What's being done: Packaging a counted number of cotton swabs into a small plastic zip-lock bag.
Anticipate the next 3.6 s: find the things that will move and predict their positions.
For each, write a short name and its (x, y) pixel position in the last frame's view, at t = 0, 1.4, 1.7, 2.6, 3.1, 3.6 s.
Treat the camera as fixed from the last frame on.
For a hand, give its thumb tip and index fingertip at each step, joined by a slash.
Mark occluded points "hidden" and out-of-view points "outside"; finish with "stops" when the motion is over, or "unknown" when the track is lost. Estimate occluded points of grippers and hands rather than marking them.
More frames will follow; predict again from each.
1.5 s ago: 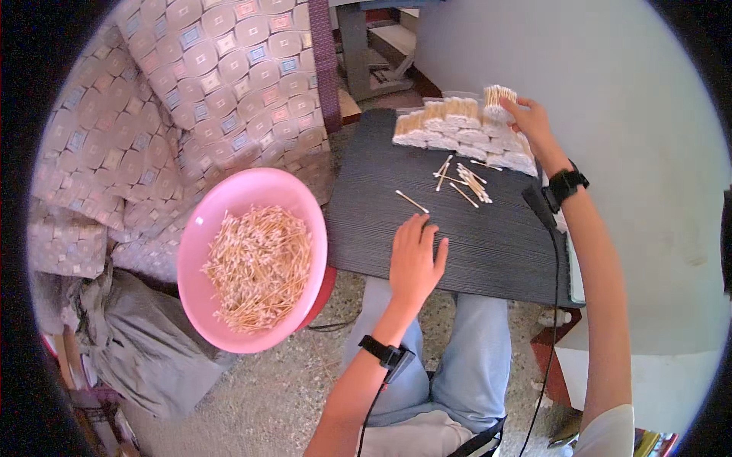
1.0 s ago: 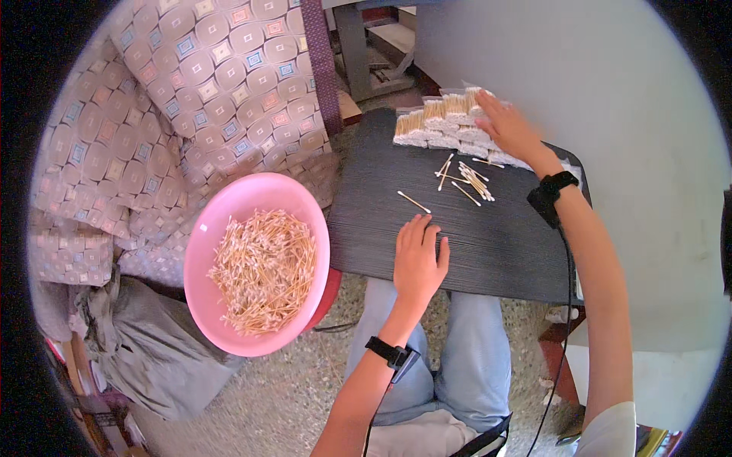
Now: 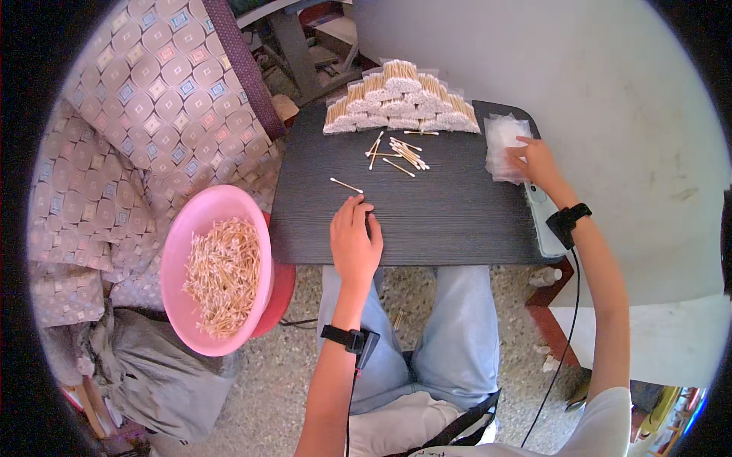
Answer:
empty clear zip-lock bag: (506, 145) (444, 189) (444, 189) (440, 199) stops
right hand: (509, 161)/(508, 153) (433, 208)/(449, 178) (435, 209)/(449, 181) (444, 202)/(449, 179) (444, 201)/(448, 181) (438, 208)/(446, 181)

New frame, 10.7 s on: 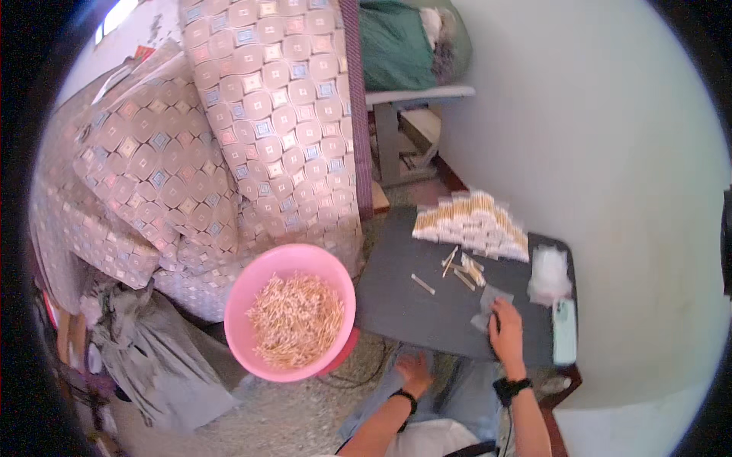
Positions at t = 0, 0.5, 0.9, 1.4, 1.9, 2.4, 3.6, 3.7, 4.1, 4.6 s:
left hand: (433, 377)/(422, 351) (411, 372)/(403, 355) (438, 375)/(440, 364) (478, 331)/(484, 306) (475, 321)/(472, 317) (476, 324)/(474, 317) (475, 316)/(472, 311) (475, 319)/(471, 315) stops
right hand: (496, 318)/(497, 305) (494, 317)/(496, 303) (497, 318)/(499, 305) (485, 323)/(494, 304) (480, 330)/(486, 321) (487, 322)/(492, 319) (486, 325)/(491, 321) (486, 326)/(493, 324) (481, 329)/(492, 327) (490, 325)/(496, 319)

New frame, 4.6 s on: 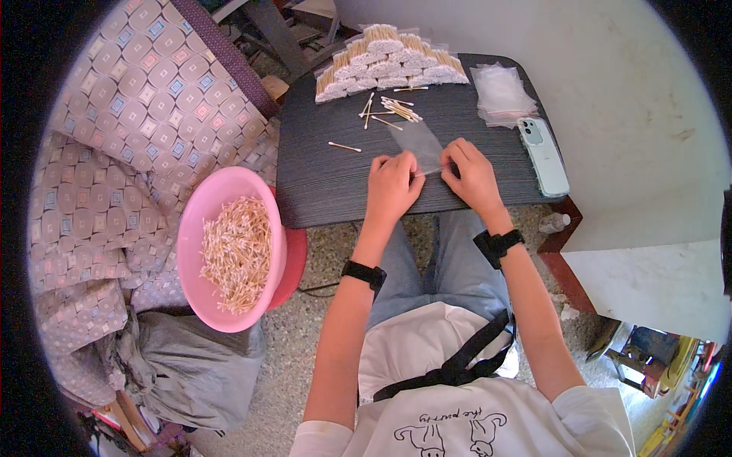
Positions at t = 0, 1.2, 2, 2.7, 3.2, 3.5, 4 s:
empty clear zip-lock bag: (416, 147) (419, 151) (429, 150) (464, 140) (447, 146) stops
left hand: (421, 171)/(411, 168) (422, 169)/(416, 169) (423, 172)/(417, 162) (426, 167)/(417, 145) (415, 162)/(411, 145) (420, 161)/(418, 152) (418, 164)/(416, 157)
right hand: (444, 170)/(448, 161) (439, 178)/(445, 171) (444, 168)/(454, 163) (451, 163)/(459, 161) (434, 138)/(438, 119) (402, 116)/(408, 83) (390, 125)/(411, 85)

